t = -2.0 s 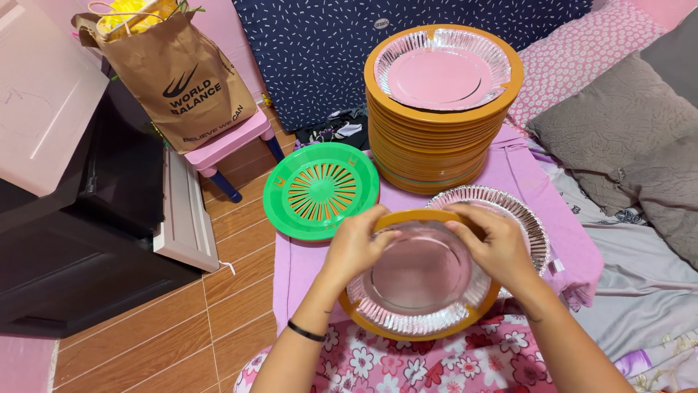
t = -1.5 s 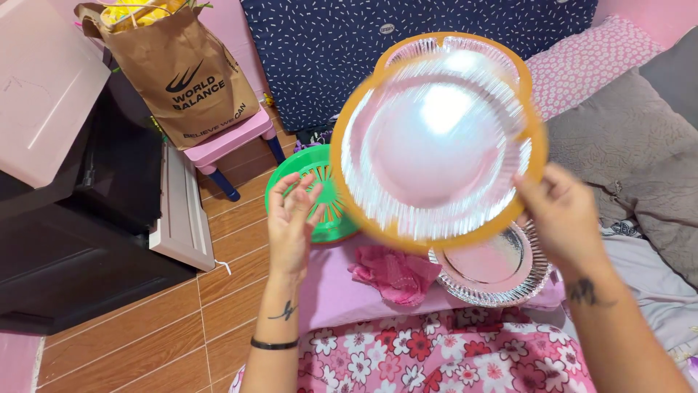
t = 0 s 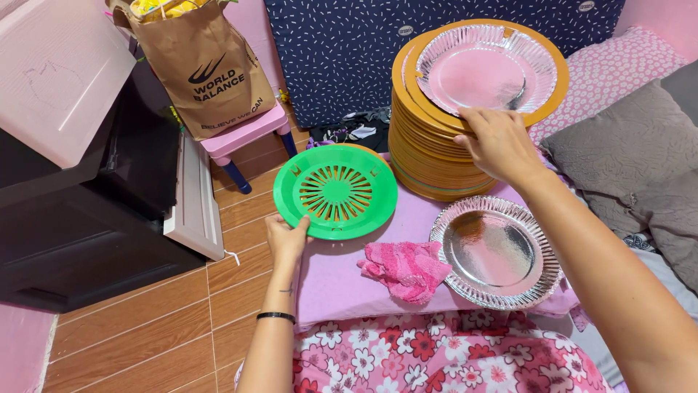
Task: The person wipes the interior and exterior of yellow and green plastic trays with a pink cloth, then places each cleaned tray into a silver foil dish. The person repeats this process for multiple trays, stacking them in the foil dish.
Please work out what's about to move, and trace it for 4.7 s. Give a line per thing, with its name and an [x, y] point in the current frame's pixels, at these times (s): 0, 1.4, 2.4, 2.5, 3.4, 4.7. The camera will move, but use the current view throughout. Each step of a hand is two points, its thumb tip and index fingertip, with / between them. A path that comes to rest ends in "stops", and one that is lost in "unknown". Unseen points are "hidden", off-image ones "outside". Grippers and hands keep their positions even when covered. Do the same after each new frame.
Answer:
green slotted plastic tray: [335, 191] [368, 195] [357, 207] [364, 208] [367, 211] [360, 212]
pink cloth: [405, 270] [385, 262] [399, 267] [380, 282] [410, 253] [388, 276]
left hand: [307, 217]/[287, 217] [351, 265]/[371, 247] [359, 262]/[363, 232] [346, 260]/[375, 243] [332, 263]/[370, 249] [311, 256]/[342, 229]
right hand: [461, 140]/[462, 115] [380, 297]/[383, 261] [395, 297]/[405, 260] [383, 307]/[378, 276] [417, 281]/[402, 247] [405, 305]/[385, 273]

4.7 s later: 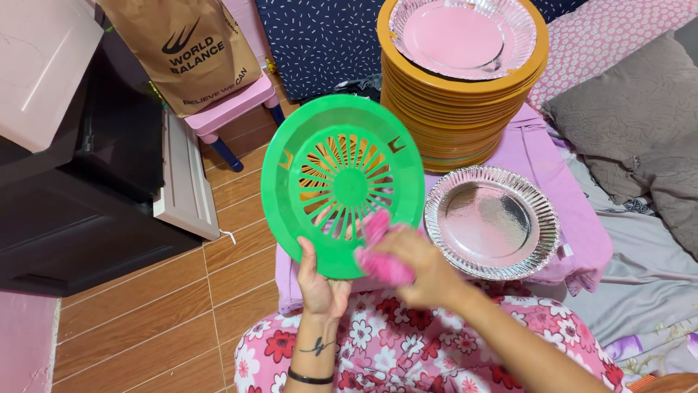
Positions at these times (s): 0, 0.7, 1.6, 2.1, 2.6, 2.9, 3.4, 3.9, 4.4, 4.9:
green slotted plastic tray: [347, 186] [356, 192] [350, 177] [351, 189] [371, 202] [405, 222] [401, 212] [397, 212] [383, 206] [373, 205]
pink cloth: [381, 250] [350, 274] [381, 242] [406, 219] [445, 169] [372, 203] [429, 182] [391, 218] [423, 212] [371, 259]
left hand: [298, 234]/[330, 205] [317, 245]/[361, 229] [330, 247]/[336, 213] [309, 241]/[337, 216] [370, 265]/[370, 236] [395, 284]/[400, 262] [388, 283]/[383, 245] [391, 281]/[390, 250] [381, 279]/[382, 266] [370, 281]/[369, 260]
right hand: [399, 277]/[377, 247] [363, 303]/[351, 273] [386, 263]/[380, 238] [414, 239]/[405, 206] [431, 189]/[446, 163] [377, 231]/[372, 203] [426, 213]/[429, 184] [408, 235]/[397, 206] [438, 237]/[431, 209] [392, 282]/[374, 257]

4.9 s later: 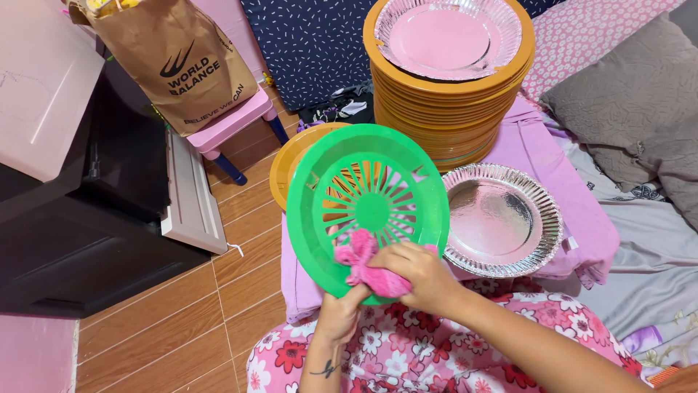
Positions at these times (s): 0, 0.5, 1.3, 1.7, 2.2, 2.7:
green slotted plastic tray: [370, 212] [359, 203] [383, 211] [399, 244] [392, 240] [412, 236]
pink cloth: [370, 266] [416, 237] [477, 243] [439, 166] [361, 172] [342, 218]
left hand: [372, 288]/[369, 267] [364, 276]/[358, 247] [303, 231]/[310, 216] [323, 247]/[338, 232] [298, 255]/[339, 224] [295, 264]/[344, 226]
right hand: [393, 288]/[373, 264] [443, 265]/[418, 235] [464, 213]/[463, 203] [429, 183]/[442, 158] [367, 206]/[364, 171] [365, 241]/[346, 205]

